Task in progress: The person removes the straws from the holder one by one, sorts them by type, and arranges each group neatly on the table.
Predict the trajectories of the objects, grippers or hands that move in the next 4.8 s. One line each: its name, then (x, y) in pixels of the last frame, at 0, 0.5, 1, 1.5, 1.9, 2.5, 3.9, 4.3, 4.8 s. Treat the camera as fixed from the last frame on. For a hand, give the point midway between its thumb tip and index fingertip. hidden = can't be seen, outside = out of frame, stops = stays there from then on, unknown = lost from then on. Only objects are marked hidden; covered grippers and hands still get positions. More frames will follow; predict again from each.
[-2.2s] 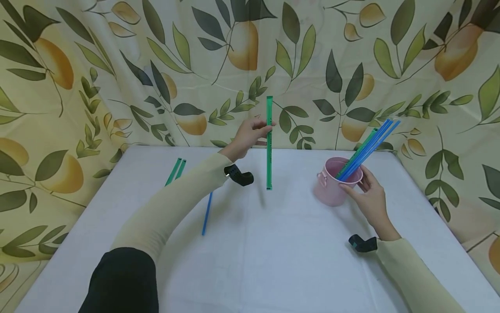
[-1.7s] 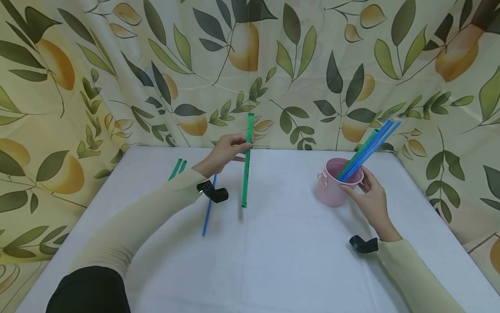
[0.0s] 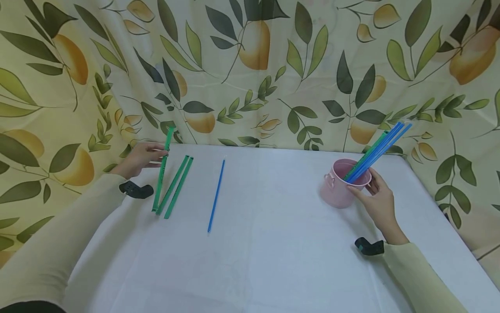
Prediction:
wide green straw: (163, 170) (159, 175) (165, 179) (164, 180) (165, 182) stops
left hand: (177, 151) (175, 157) (179, 162) (179, 164) (181, 167) (181, 168) (186, 147) (213, 138) (250, 133)

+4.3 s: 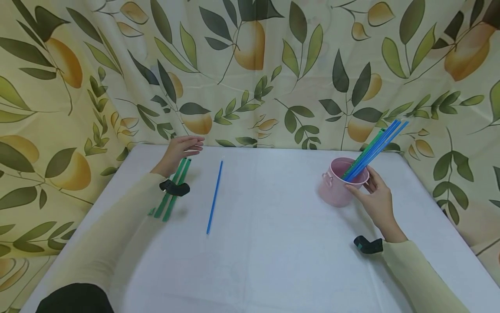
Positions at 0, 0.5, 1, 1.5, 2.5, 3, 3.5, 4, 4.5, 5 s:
thin blue straw: (378, 151) (378, 151) (378, 151) (378, 151) (378, 151) (378, 151) (379, 152) (380, 153) (387, 161) (388, 159)
left hand: (210, 139) (246, 133) (282, 129) (321, 135) (372, 151) (375, 160) (377, 163) (376, 164) (381, 173) (379, 172)

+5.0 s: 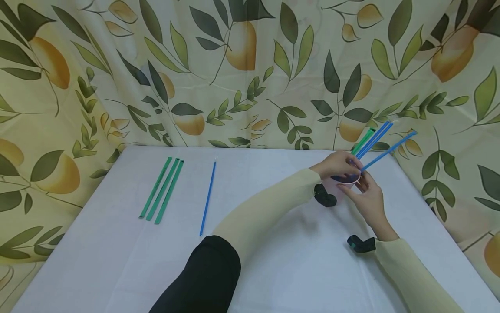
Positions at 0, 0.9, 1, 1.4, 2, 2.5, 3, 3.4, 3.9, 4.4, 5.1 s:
thin blue straw: (378, 158) (354, 104) (348, 95) (310, 112) (275, 149) (234, 161) (204, 184) (201, 193) (199, 195) stops
left hand: (370, 171) (358, 115) (352, 107) (317, 117) (283, 150) (244, 159) (213, 179) (209, 190) (210, 192) (210, 191) (207, 180)

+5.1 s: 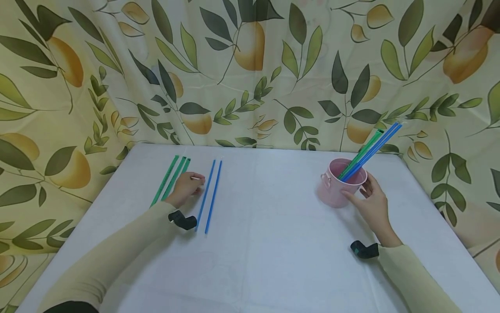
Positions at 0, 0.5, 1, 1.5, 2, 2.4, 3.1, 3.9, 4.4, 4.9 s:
wide green straw: (359, 155) (359, 155) (359, 155) (359, 155) (359, 155) (360, 155) (352, 150) (348, 132) (326, 127) (300, 151)
left hand: (214, 179) (246, 158) (308, 142) (348, 140) (369, 145) (372, 152) (362, 148) (360, 120) (336, 111) (312, 136)

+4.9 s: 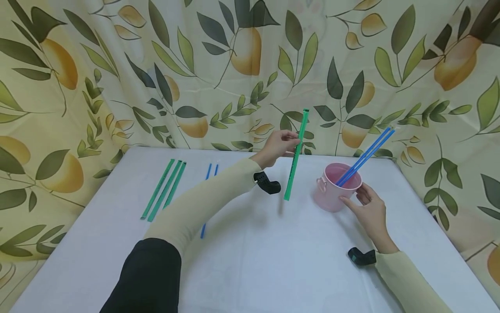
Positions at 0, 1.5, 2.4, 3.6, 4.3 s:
wide green straw: (296, 155) (222, 174) (162, 176) (146, 185) (147, 186)
left hand: (308, 140) (235, 156) (176, 155) (162, 171) (164, 173)

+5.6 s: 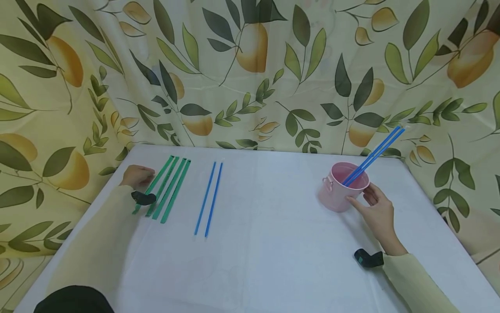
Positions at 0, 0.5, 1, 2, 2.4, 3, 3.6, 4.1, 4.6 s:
thin blue straw: (375, 157) (375, 157) (375, 157) (375, 157) (375, 157) (375, 157) (375, 157) (376, 158) (387, 167)
left hand: (163, 172) (169, 161) (196, 147) (276, 141) (309, 142) (356, 154) (375, 165) (376, 167) (383, 176)

